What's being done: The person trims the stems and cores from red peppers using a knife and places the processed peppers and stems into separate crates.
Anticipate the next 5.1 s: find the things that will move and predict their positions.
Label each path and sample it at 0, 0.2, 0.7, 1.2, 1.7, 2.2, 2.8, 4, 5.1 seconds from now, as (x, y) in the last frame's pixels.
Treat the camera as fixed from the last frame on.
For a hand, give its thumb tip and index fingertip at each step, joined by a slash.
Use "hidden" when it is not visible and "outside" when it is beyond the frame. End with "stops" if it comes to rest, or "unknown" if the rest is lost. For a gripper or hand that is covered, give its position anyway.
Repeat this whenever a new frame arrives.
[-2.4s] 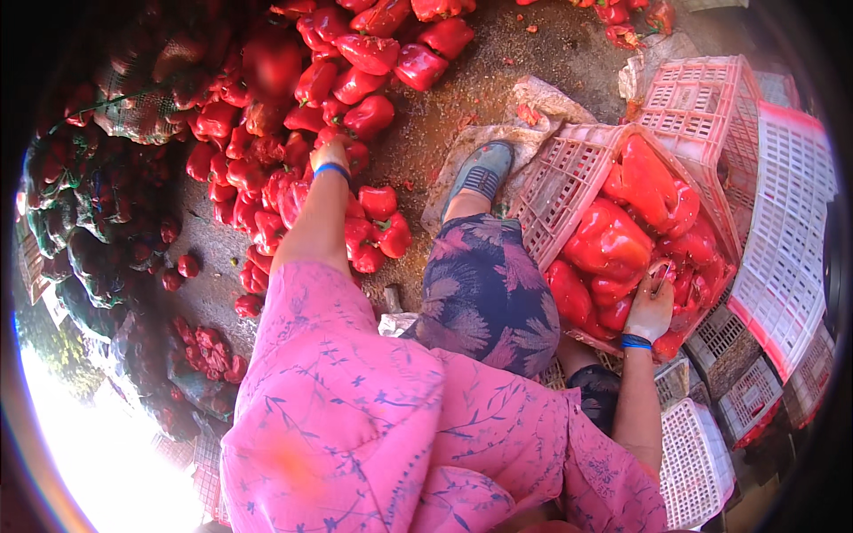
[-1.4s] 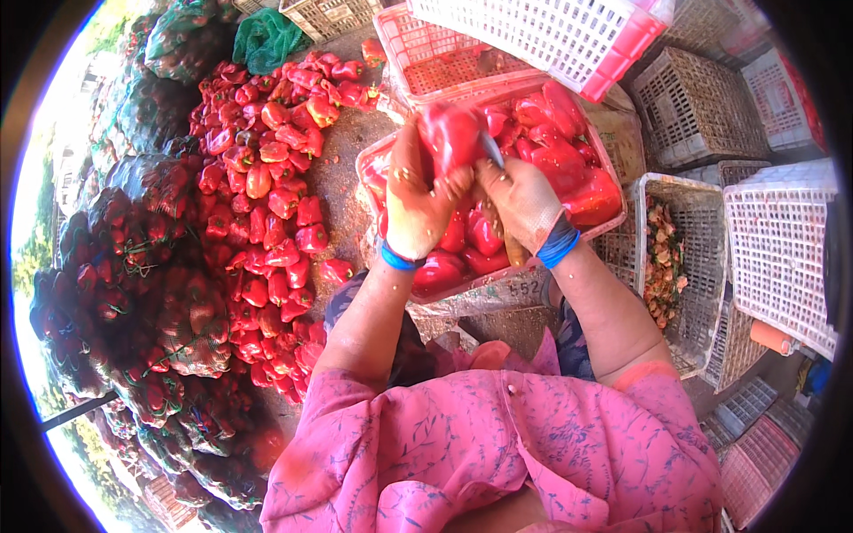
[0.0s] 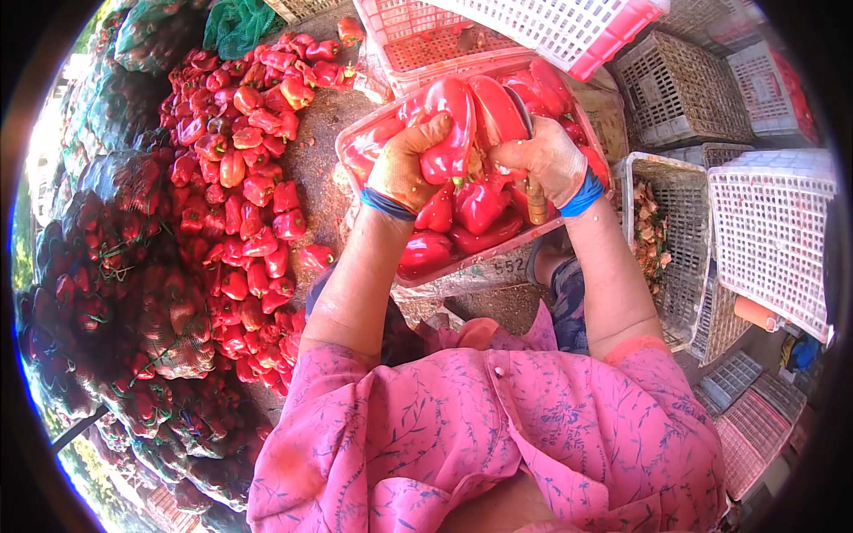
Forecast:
curved knife with wooden handle: (525, 127) (530, 118) (552, 115) (548, 103) (499, 130) (458, 129) (450, 134) (512, 144) (600, 134)
red bell pepper: (467, 128) (475, 113) (452, 137) (425, 150) (318, 114) (324, 107) (357, 109) (443, 124) (482, 94)
pale pepper core with stem: hidden hidden hidden hidden hidden hidden hidden (476, 128) (594, 92)
left hand: (440, 119)/(457, 114) (463, 126)/(430, 106) (435, 140)/(440, 127) (402, 147)/(396, 118) (312, 124)/(306, 124) (316, 120)/(319, 119) (345, 112)/(355, 114) (453, 130)/(446, 127) (498, 115)/(484, 78)
right hand: (496, 148)/(484, 134) (499, 136)/(498, 126) (533, 134)/(538, 116) (555, 115)/(543, 96) (510, 134)/(489, 118) (473, 127)/(468, 126) (458, 153)/(455, 135) (488, 121)/(482, 126) (608, 91)/(599, 88)

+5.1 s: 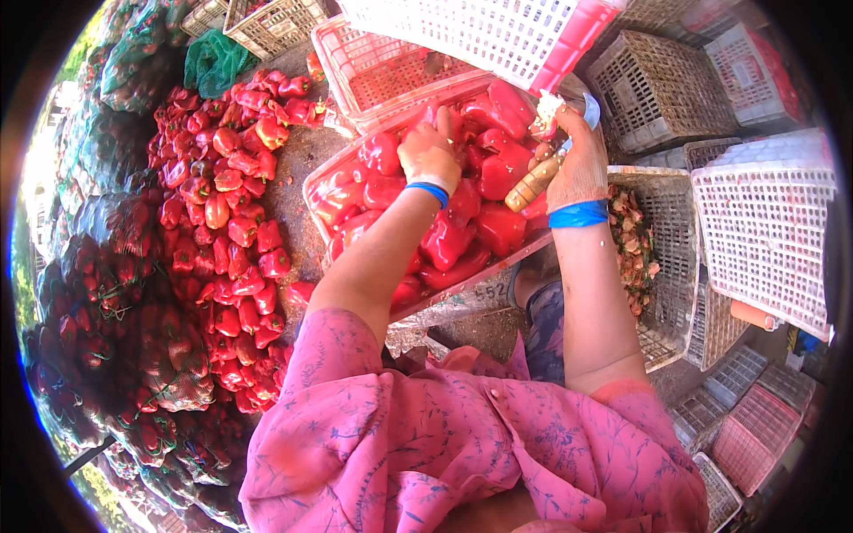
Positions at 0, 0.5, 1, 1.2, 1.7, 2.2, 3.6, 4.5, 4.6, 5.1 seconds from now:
curved knife with wooden handle: (557, 157) (556, 162) (666, 269) (652, 255) (585, 199) (551, 163) (464, 178) (463, 186) stops
red bell pepper: (301, 293) (301, 293) (301, 293) (301, 293) (300, 287) (293, 277) (365, 163) (416, 193) (414, 193) (398, 164)
pale pepper core with stem: (548, 112) (539, 118) (650, 244) hidden hidden hidden hidden hidden hidden hidden
left hand: (458, 143)/(441, 107) (479, 113)/(458, 112) (420, 107)/(412, 102) (311, 210)/(311, 214) (313, 279)/(301, 297) (294, 268)/(292, 275) (332, 144)/(338, 133) (411, 173)/(411, 153) (407, 173)/(413, 155) (402, 161)/(394, 147)
right hand: (562, 108)/(554, 106) (558, 118)/(546, 118) (670, 225)/(677, 224) (673, 205)/(680, 204) (569, 139)/(580, 121) (531, 108)/(519, 115) (434, 188)/(437, 191) (436, 192)/(433, 196) (435, 193)/(432, 196) (433, 181)/(430, 194)

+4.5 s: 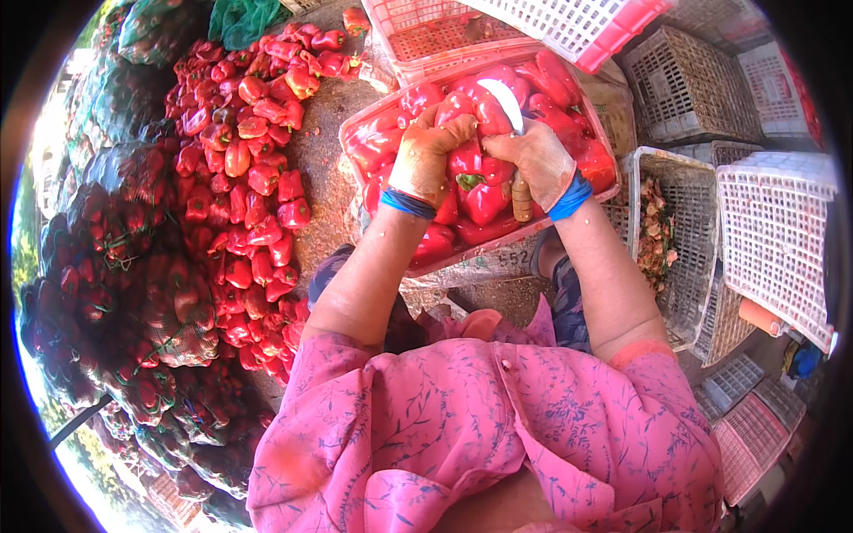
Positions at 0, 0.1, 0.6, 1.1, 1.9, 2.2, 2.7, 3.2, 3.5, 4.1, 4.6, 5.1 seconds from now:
curved knife with wooden handle: (517, 137) (519, 136) (510, 138) (525, 133) (469, 140) (485, 126) (499, 121) (513, 121) (509, 123) (560, 120) (542, 106) (523, 121)
red bell pepper: (472, 137) (471, 137) (453, 109) (480, 105) (456, 138) (463, 139) (464, 141) (464, 128) (454, 117) (470, 101) (490, 107) (494, 133)
left hand: (467, 118)/(465, 101) (463, 117)/(467, 103) (456, 107)/(445, 95) (487, 133)/(488, 123) (450, 108)/(468, 110) (458, 117)/(475, 116) (457, 124)/(486, 126) (484, 138)/(495, 135) (463, 125)/(474, 122) (482, 122)/(482, 108) (472, 118)/(491, 90) (504, 161)/(491, 123)
right hand: (491, 139)/(484, 145) (491, 139)/(485, 144) (486, 129)/(478, 145) (504, 134)/(496, 127) (470, 160)/(466, 122) (476, 150)/(473, 114) (474, 134)/(477, 114) (497, 105)/(492, 110) (485, 113)/(482, 107) (534, 96)/(532, 95) (504, 114)/(508, 97) (505, 131)/(502, 116)

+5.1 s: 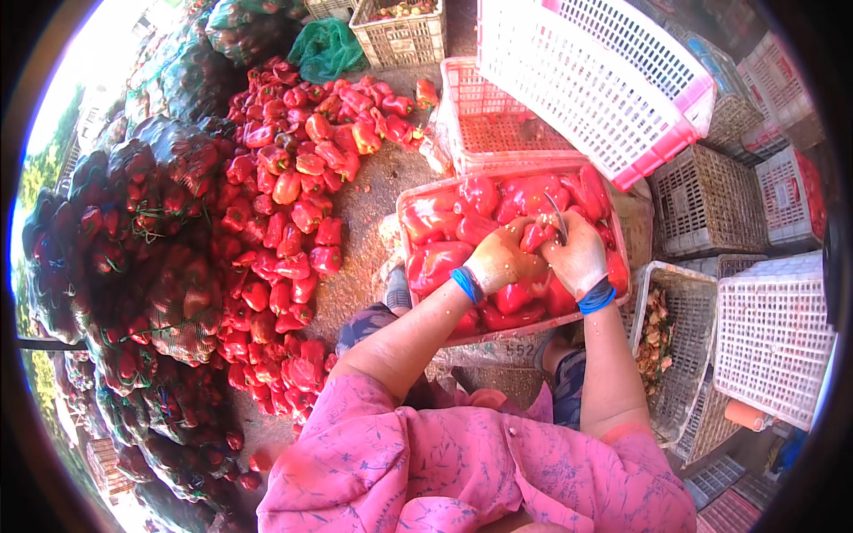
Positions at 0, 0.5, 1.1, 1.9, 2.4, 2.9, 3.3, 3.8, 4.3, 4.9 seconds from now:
curved knife with wooden handle: (561, 229) (581, 223) (563, 223) (569, 216) (605, 255) (561, 227) (532, 231) (599, 237) (555, 232) (708, 361)
red bell pepper: (536, 236) (528, 265) (525, 249) (522, 270) (540, 272) (524, 290) (520, 296) (523, 273) (526, 273) (554, 273)
left hand: (539, 262)/(533, 226) (515, 239)/(529, 243) (532, 244)/(534, 224) (520, 233)/(523, 228) (536, 235)/(544, 232) (535, 245)/(544, 253) (530, 253)/(540, 264) (526, 225)/(534, 231) (528, 222)/(534, 228) (561, 232)/(562, 224)
right hand: (545, 235)/(545, 222) (549, 221)/(551, 209) (536, 222)/(532, 229) (556, 230)/(565, 211) (593, 238)/(584, 215) (545, 236)/(539, 220) (528, 236)/(536, 235) (571, 220)/(573, 222) (546, 239)/(550, 232) (698, 348)/(711, 349)

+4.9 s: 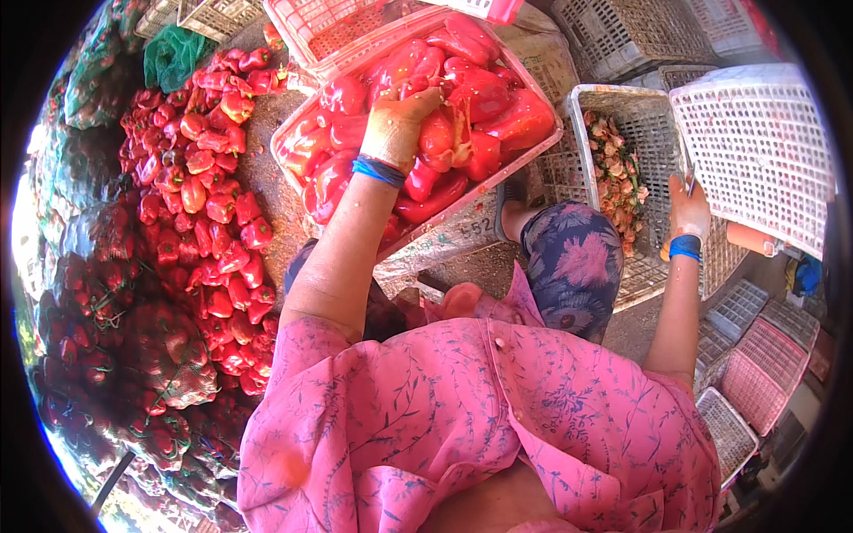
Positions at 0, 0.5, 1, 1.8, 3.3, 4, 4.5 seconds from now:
curved knife with wooden handle: (688, 187) (572, 113) (579, 125) (557, 133) (634, 132) (509, 147) (513, 142)
red bell pepper: (448, 139) (421, 119) hidden hidden hidden hidden hidden
left hand: (433, 91)/(434, 83) (414, 106)/(416, 94) (409, 85)/(413, 70) (492, 169)/(496, 134) (489, 163)/(466, 138) (473, 146)/(446, 115) (254, 176)/(237, 166)
right hand: (669, 173)/(687, 172) (571, 70)/(563, 72) (576, 82)/(564, 79) (551, 88)/(537, 96) (613, 124)/(624, 121) (484, 119)/(479, 131) (486, 112)/(494, 118)

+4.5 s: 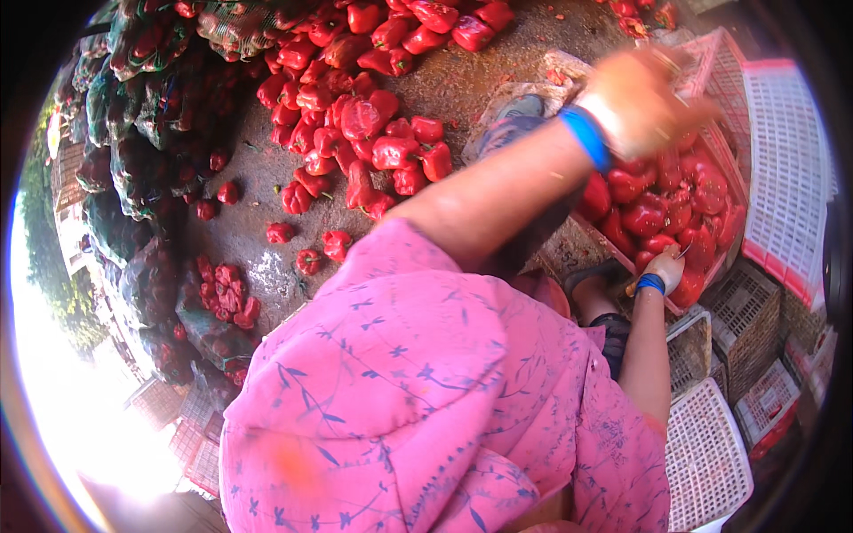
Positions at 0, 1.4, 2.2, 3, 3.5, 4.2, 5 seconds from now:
curved knife with wooden handle: (656, 270) (700, 294) (685, 272) (703, 250) (713, 206) (655, 206) (712, 220)
large red bell pepper with green stem: (426, 129) (428, 130) (445, 104) (731, 201) (736, 184) (750, 184) (722, 195)
left hand: (696, 123)/(673, 77) (426, 143)/(398, 141) (438, 110)/(429, 109) (716, 192)/(711, 148) (716, 187)/(727, 153) (744, 182)/(738, 134) (720, 169)/(721, 175)
right hand: (675, 243)/(668, 247) (725, 276)/(713, 268) (707, 245)/(696, 234) (734, 223)/(719, 198) (709, 200)/(699, 205) (658, 192)/(643, 200) (698, 190)/(717, 191)

